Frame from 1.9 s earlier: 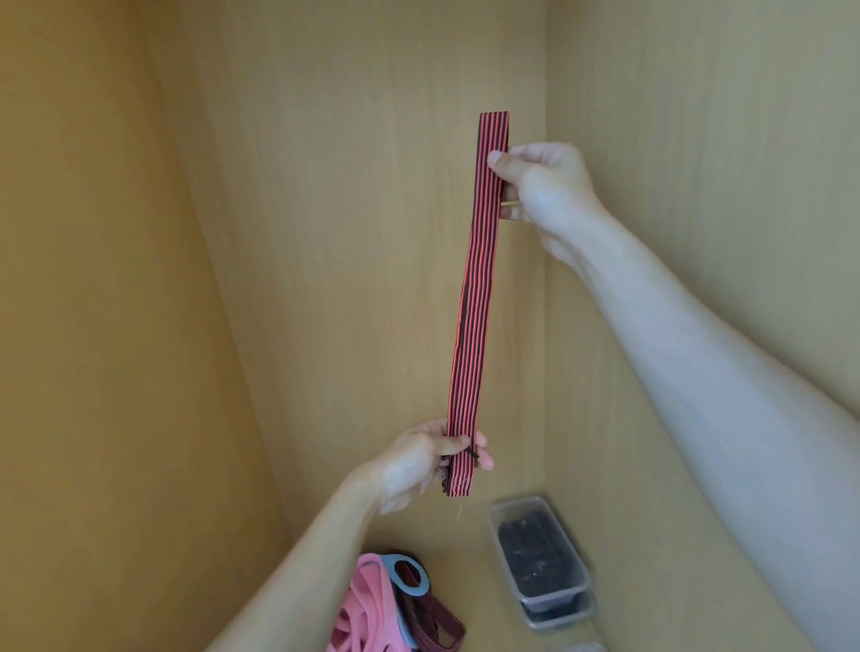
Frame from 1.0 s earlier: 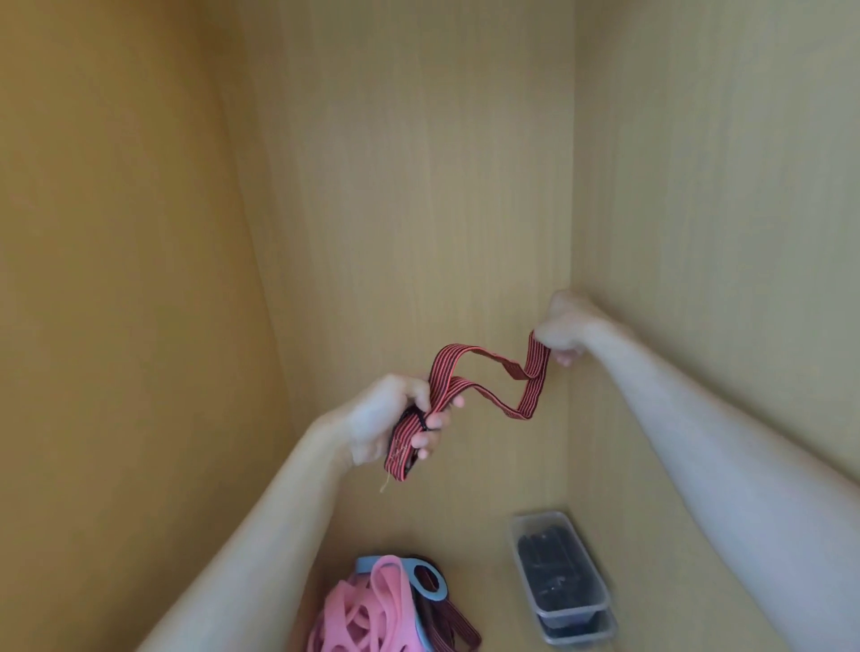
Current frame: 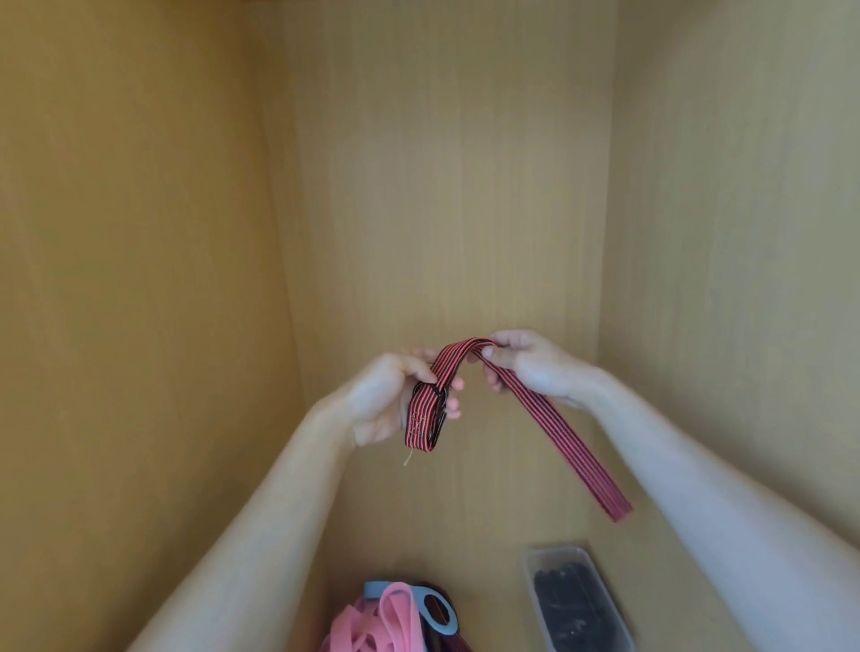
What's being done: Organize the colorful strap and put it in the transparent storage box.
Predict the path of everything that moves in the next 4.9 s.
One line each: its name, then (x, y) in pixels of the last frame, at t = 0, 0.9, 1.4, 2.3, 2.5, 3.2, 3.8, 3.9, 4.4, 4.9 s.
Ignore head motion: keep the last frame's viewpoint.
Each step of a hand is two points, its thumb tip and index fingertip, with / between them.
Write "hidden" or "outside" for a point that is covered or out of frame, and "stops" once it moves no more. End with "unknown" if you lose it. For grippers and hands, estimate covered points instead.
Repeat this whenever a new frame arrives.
red and black striped strap: (481, 370) (460, 401) (485, 422) (465, 422) (461, 426) (439, 430) (440, 415) (439, 415) (440, 410) (426, 424)
left hand: (436, 386)/(467, 371) (429, 338)/(445, 325) (442, 354)/(454, 317) (472, 360)/(480, 381) (474, 355)/(493, 378) (452, 353)/(470, 376) (433, 337)/(459, 332) (427, 334)/(451, 324) (442, 341)/(462, 340) (408, 354)/(438, 340)
right hand: (484, 352)/(473, 365) (448, 366)/(432, 358) (458, 360)/(448, 359) (461, 312)/(458, 311) (459, 307)/(458, 304) (465, 308)/(461, 302) (449, 360)/(441, 328) (455, 356)/(435, 342) (441, 335)/(425, 312) (419, 354)/(418, 332)

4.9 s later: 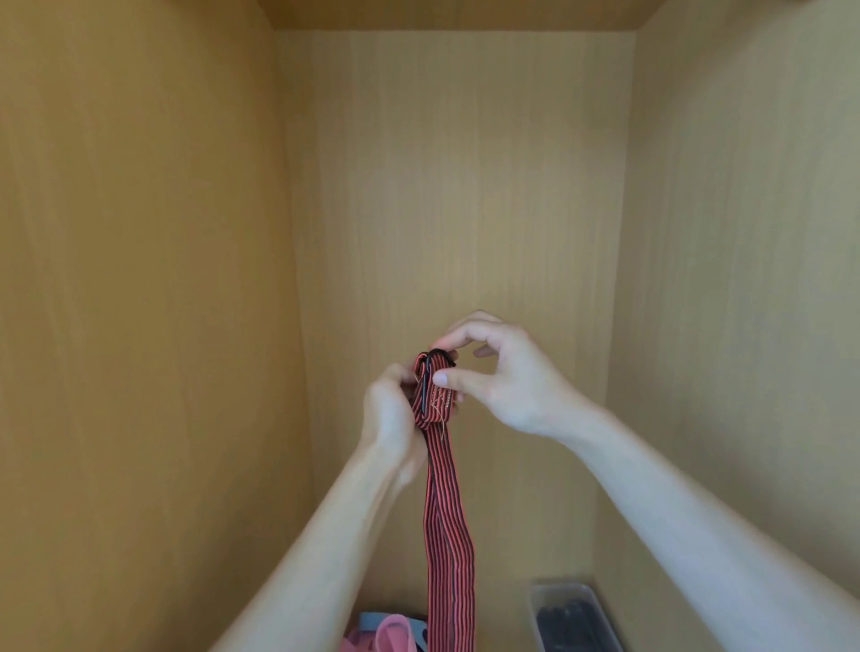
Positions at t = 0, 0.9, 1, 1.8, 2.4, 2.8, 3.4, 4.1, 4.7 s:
red and black striped strap: (438, 450) (431, 456) (433, 462) (460, 418) (461, 425) (460, 420) (465, 434) (443, 444) (446, 440)
left hand: (421, 378)/(452, 365) (405, 336)/(436, 365) (396, 339)/(436, 367) (452, 363)/(484, 379) (455, 373)/(482, 380) (463, 405)/(485, 394) (402, 331)/(470, 349) (388, 338)/(454, 373) (432, 358)/(462, 368)
right hand: (433, 379)/(433, 357) (426, 400)/(412, 369) (424, 407)/(410, 381) (486, 341)/(478, 336) (480, 357)/(476, 351) (466, 357)/(468, 349) (448, 385)/(438, 365) (438, 416)/(434, 352) (436, 421)/(430, 363)

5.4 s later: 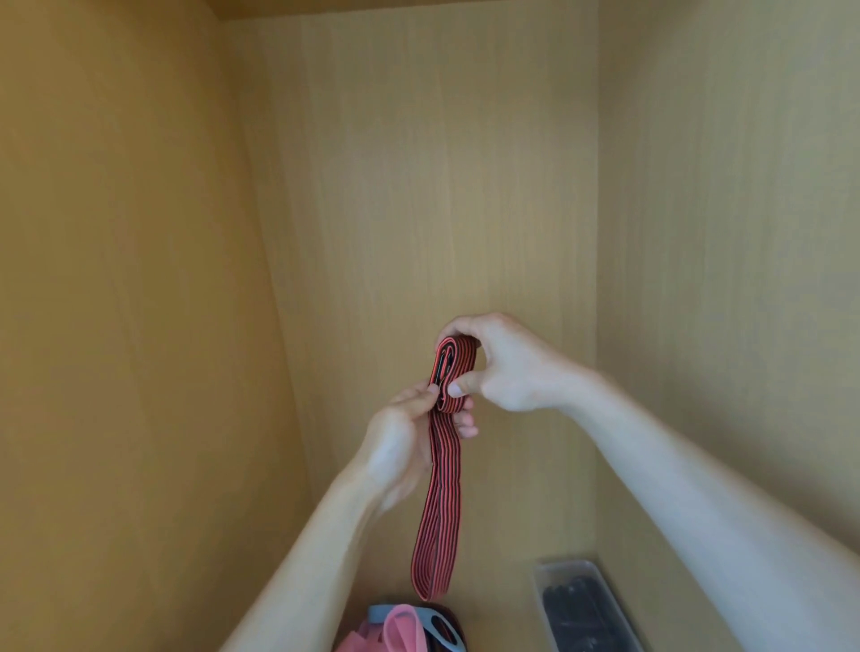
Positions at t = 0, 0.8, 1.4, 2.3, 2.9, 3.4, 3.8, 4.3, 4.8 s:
red and black striped strap: (445, 419) (446, 377) (445, 372) (436, 408) (439, 413) (435, 396) (434, 377) (423, 385) (405, 414)
left hand: (438, 391)/(466, 386) (447, 388)/(456, 397) (448, 380)/(459, 397) (451, 360)/(465, 362) (457, 442)/(447, 389) (449, 425)/(451, 385) (438, 401)/(457, 384) (382, 349)/(448, 362) (357, 363)/(421, 374)
right hand: (454, 385)/(440, 356) (456, 365)/(450, 337) (453, 364)/(450, 333) (441, 381)/(423, 351) (448, 391)/(416, 349) (456, 390)/(449, 350) (446, 381)/(449, 339) (431, 397)/(430, 357) (416, 413)/(406, 394)

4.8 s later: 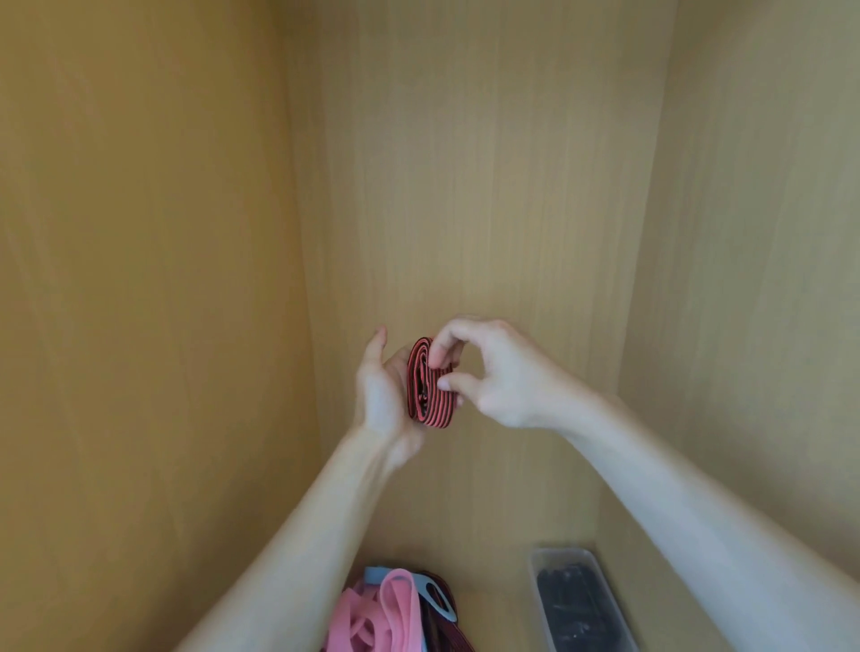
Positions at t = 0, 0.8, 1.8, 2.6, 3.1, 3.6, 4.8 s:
red and black striped strap: (429, 383) (493, 424) outside outside outside outside outside
left hand: (385, 327)/(447, 346) (456, 380)/(468, 405) outside outside outside outside outside
right hand: (441, 383)/(433, 363) (478, 446)/(514, 396) outside outside outside outside outside

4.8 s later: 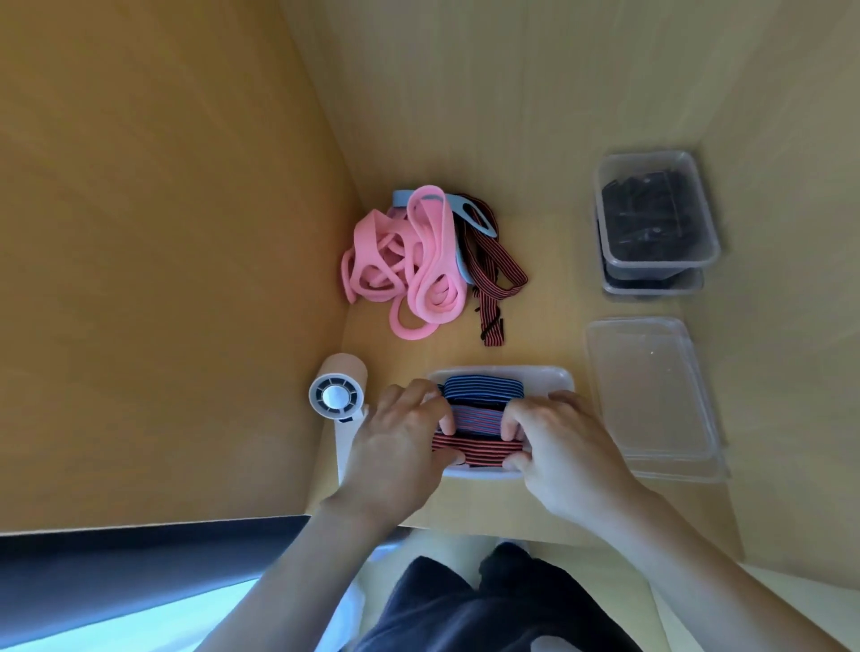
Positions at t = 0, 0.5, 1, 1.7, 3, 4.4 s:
red and black striped strap: (477, 452) (473, 453) (472, 448) (506, 453) (506, 453) hidden
red and black striped strap: (493, 270) (493, 270) (493, 270) (493, 270) (509, 243) outside
left hand: (462, 454)/(446, 434) (446, 435)/(447, 408) (445, 427)/(451, 398) (517, 417)/(503, 357) (514, 400)/(506, 355) (548, 22)/(536, 36)
right hand: (503, 451)/(501, 430) (492, 443)/(500, 436) (491, 427)/(499, 427) (534, 379)/(531, 385) (525, 271)/(522, 275) outside

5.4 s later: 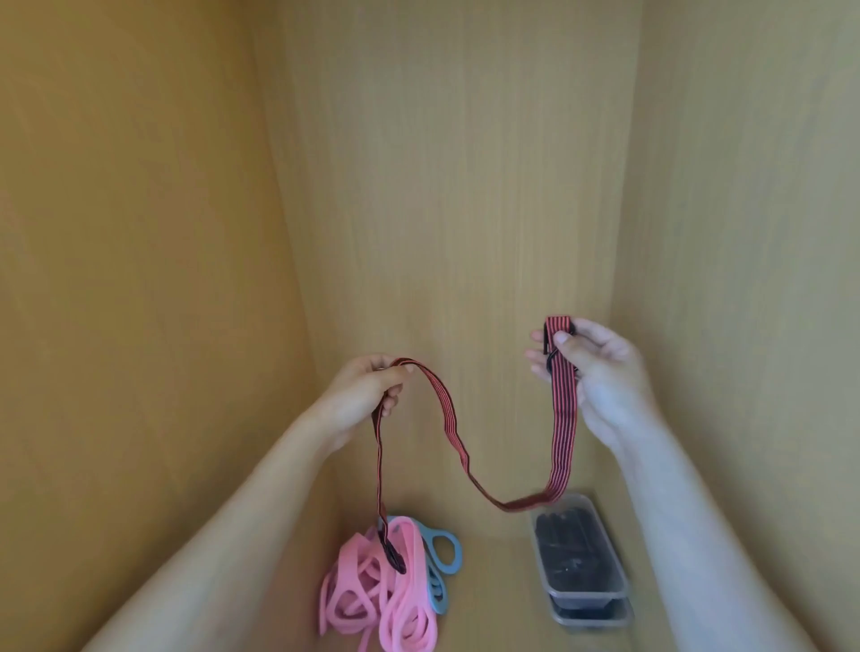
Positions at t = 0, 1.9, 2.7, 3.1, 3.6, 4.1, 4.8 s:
red and black striped strap: (477, 481) (504, 553) (461, 409) (453, 398) (437, 383) (427, 364) (412, 356)
left hand: (414, 371)/(408, 377) (408, 302)/(426, 293) (461, 309)/(439, 347) (453, 296)/(436, 336) (440, 284)/(451, 308) (451, 260)/(468, 276) (439, 259)/(466, 278)
right hand: (555, 339)/(547, 327) (552, 365)/(538, 353) (474, 276)/(463, 279) (454, 280)/(452, 271) (441, 237)/(432, 237) (464, 209)/(453, 215) (438, 243)/(436, 218)

